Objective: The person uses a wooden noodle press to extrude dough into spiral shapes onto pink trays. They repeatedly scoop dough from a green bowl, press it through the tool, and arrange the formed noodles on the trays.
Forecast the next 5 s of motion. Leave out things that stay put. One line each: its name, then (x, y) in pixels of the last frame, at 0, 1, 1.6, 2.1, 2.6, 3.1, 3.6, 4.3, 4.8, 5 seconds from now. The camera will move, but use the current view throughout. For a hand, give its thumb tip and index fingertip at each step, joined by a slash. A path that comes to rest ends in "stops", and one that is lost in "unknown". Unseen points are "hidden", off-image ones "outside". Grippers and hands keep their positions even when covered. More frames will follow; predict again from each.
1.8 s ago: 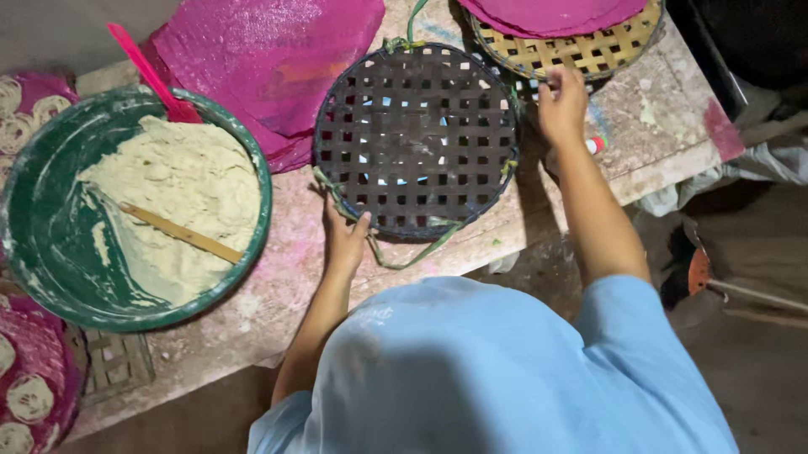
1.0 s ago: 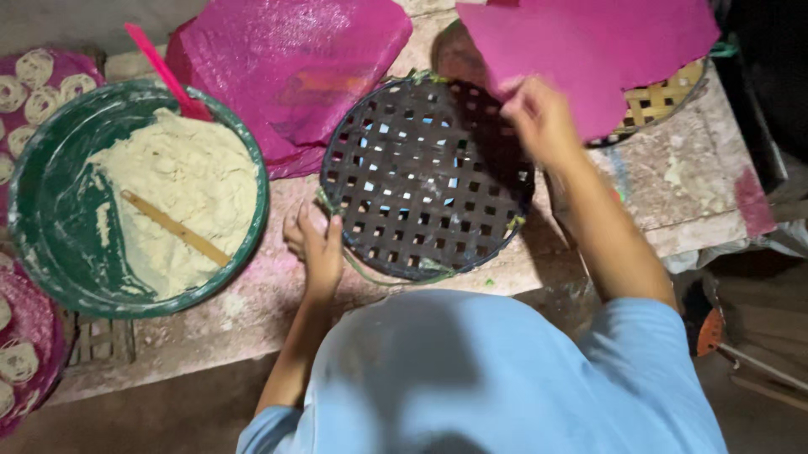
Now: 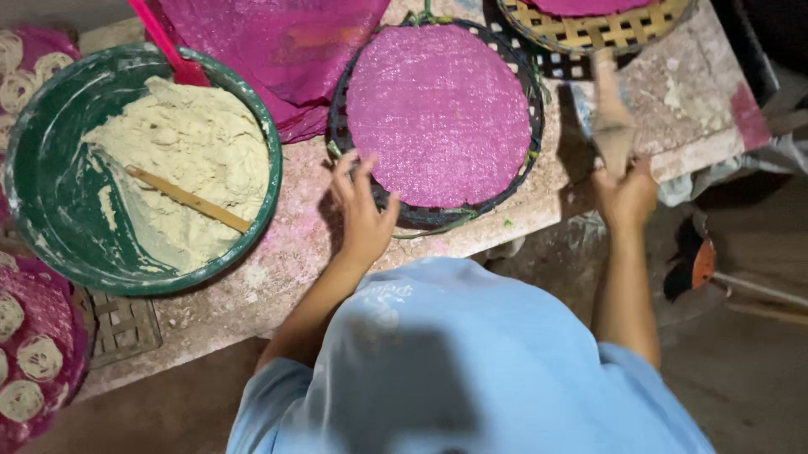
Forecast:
wooden noodle press barrel half: (615, 141) outside outside outside outside outside (13, 229) outside outside (26, 238)
wooden noodle press plunger half: (611, 124) (256, 275) outside outside outside (104, 108) (144, 121) (44, 74) (167, 121) (179, 133)
flat wooden dough spatula: (189, 199) (189, 199) (178, 168) (171, 177) (165, 186) (150, 161) (154, 189) (184, 162) (179, 186) (150, 206)
left hand: (397, 191)/(374, 152) (142, 302)/(164, 286) (93, 214)/(81, 209) (84, 209)/(58, 205) (115, 212)/(82, 200) (182, 195)/(100, 141) (183, 204)/(165, 172) (140, 138)/(44, 95) (214, 193)/(148, 141) (204, 216)/(183, 175)
right hand: (598, 168)/(622, 153) (308, 235)/(308, 206) (216, 200)/(227, 182) (129, 143)/(140, 143) (188, 195)/(188, 189) (188, 149)/(169, 147) (222, 182)/(188, 172) (204, 176)/(188, 149) (208, 180)/(205, 174) (188, 193)/(181, 188)

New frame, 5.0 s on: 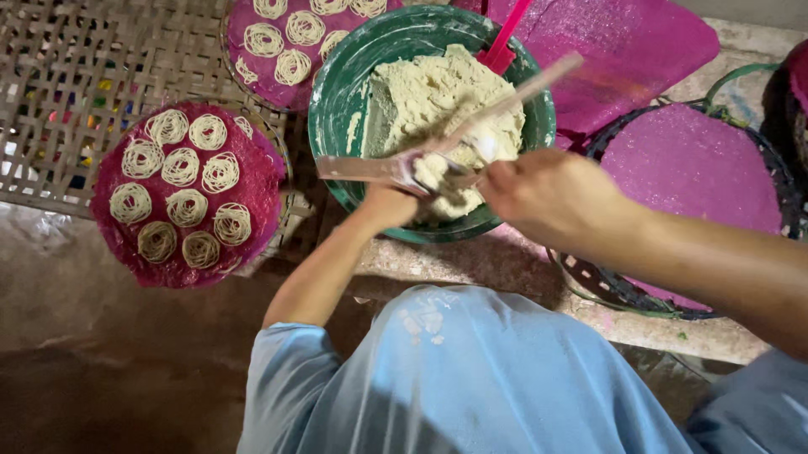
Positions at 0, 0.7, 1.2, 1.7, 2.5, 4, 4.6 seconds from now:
wooden noodle press barrel half: (414, 170) (380, 140) (309, 93) (534, 231) (731, 259) (681, 233) (674, 216)
wooden noodle press plunger half: (486, 120) (399, 62) (329, 10) (731, 230) outside (729, 220) (723, 208)
flat wooden dough spatula: (465, 179) (466, 132) (423, 155) (400, 180) stops
left hand: (437, 193)/(439, 149) (412, 140)/(408, 105) (353, 104)/(339, 80) (567, 267)/(573, 232) (719, 295)/outside (631, 127)/(663, 139) (605, 226)/(604, 180)
right hand: (515, 189)/(509, 180) (509, 155)/(498, 136) (460, 181)/(444, 158) (773, 252)/(793, 151) outside/(752, 304) (763, 269)/(747, 303) (769, 257)/(717, 270)

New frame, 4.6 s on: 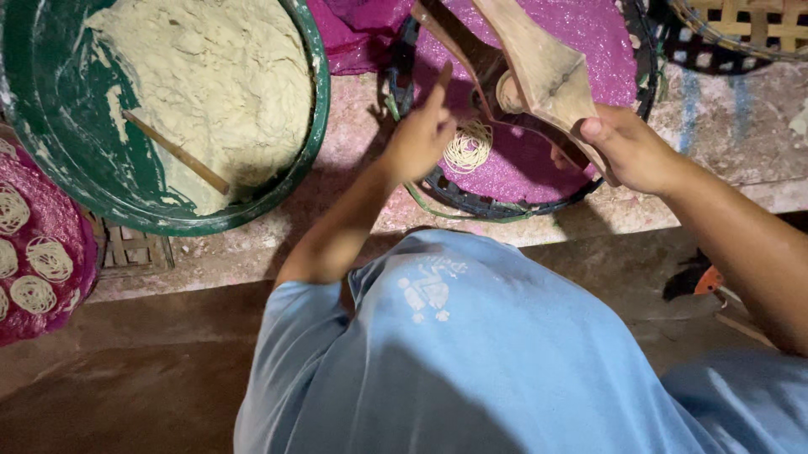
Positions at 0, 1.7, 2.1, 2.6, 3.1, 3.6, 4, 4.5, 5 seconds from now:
wooden noodle press barrel half: (499, 98) (474, 46) (508, 14) (603, 34) (645, 59) (500, 70) outside outside outside
wooden noodle press plunger half: (545, 73) (501, 5) outside (669, 28) (711, 66) (546, 45) outside outside outside
right hand: (588, 124)/(561, 146) (550, 36)/(547, 73) (573, 27)/(553, 56) (684, 88)/(603, 71) (714, 130)/(631, 99) (584, 62)/(549, 112) outside/(559, 31) outside/(563, 20) outside

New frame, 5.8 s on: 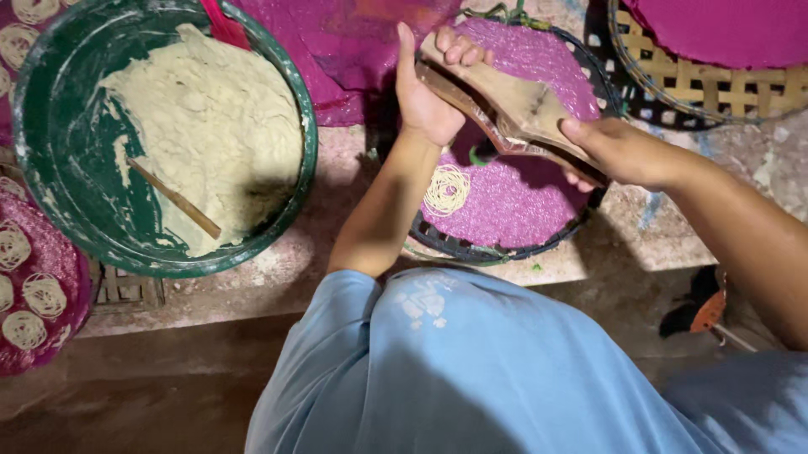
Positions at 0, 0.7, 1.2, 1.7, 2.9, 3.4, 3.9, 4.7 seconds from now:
wooden noodle press barrel half: (505, 132) (490, 130) (504, 107) (539, 71) (216, 262) (78, 196) (97, 202) (177, 201)
wooden noodle press plunger half: (524, 107) (505, 105) (524, 85) (574, 52) (287, 236) (22, 110) (50, 122) (191, 107)
flat wooden dough spatula: (174, 198) (174, 198) (174, 198) (174, 198) (174, 198) (171, 170) (178, 176) (194, 191)
left hand: (392, 27)/(439, 47) (394, 25)/(427, 52) (431, 36)/(471, 45) (469, 137)/(460, 84) (198, 275)/(234, 264) (111, 172)/(40, 154) (119, 175)/(82, 160) (224, 200)/(150, 130)
right hand: (565, 123)/(561, 165) (544, 125)/(552, 146) (563, 107)/(569, 127) (595, 95)/(592, 109) (351, 198)/(336, 186) (218, 188)/(220, 166) (219, 153)/(220, 147) (266, 183)/(270, 168)

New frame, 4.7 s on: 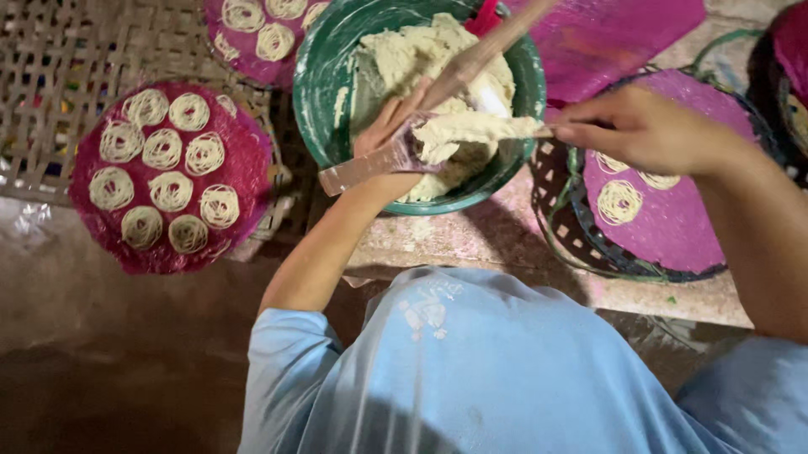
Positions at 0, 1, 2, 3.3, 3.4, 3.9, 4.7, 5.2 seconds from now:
wooden noodle press barrel half: (407, 149) (394, 96) (399, 126) (386, 79) (369, 87) (372, 94) (611, 244) (730, 248)
wooden noodle press plunger half: (467, 73) outside (468, 69) (422, 10) (431, 19) (415, 6) (803, 307) outside
flat wooden dough spatula: (492, 129) (467, 111) (498, 122) (454, 132) (526, 84) (483, 107) (403, 166) (403, 166)
left hand: (442, 160)/(423, 84) (444, 88)/(407, 12) (442, 146)/(439, 115) (408, 96)/(391, 50) (401, 113)/(404, 91) (378, 134)/(389, 114) (635, 291)/(656, 248) (759, 290)/(803, 242)
right hand: (558, 137)/(544, 130) (517, 157)/(508, 126) (584, 128)/(567, 120) (508, 159)/(497, 127) (556, 136)/(552, 99) (523, 134)/(516, 104) (771, 312)/outside outside/(807, 267)

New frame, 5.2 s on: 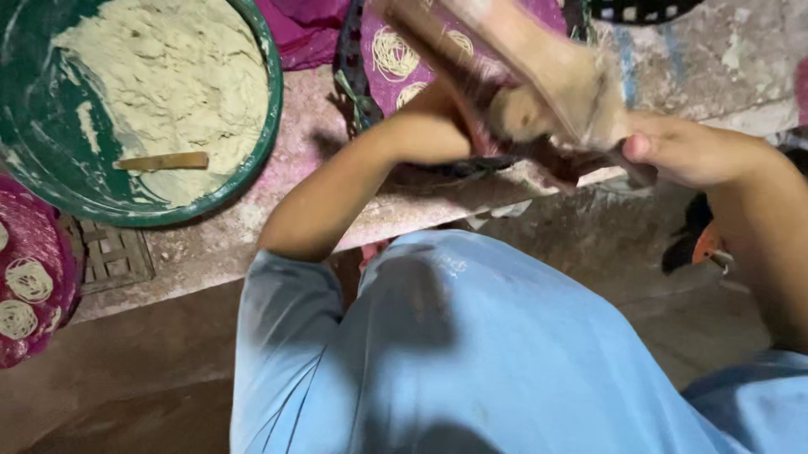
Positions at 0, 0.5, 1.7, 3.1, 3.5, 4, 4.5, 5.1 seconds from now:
wooden noodle press barrel half: (486, 120) (495, 120) (486, 93) (536, 83) (538, 77) (548, 66) (524, 69) (505, 24)
wooden noodle press plunger half: (568, 91) (534, 86) (514, 69) (560, 60) (566, 55) (568, 48) (549, 41) outside
left hand: (512, 157)/(544, 86) (409, 24)/(433, 4) (405, 10)/(445, 15) outside outside (492, 49)/(494, 48) outside outside
right hand: (625, 129)/(578, 106) (575, 120)/(560, 169) (547, 102)/(553, 132) (598, 85)/(602, 128) (607, 79)/(613, 120) (605, 79)/(598, 105) (588, 59)/(576, 106) (563, 18)/(565, 50)

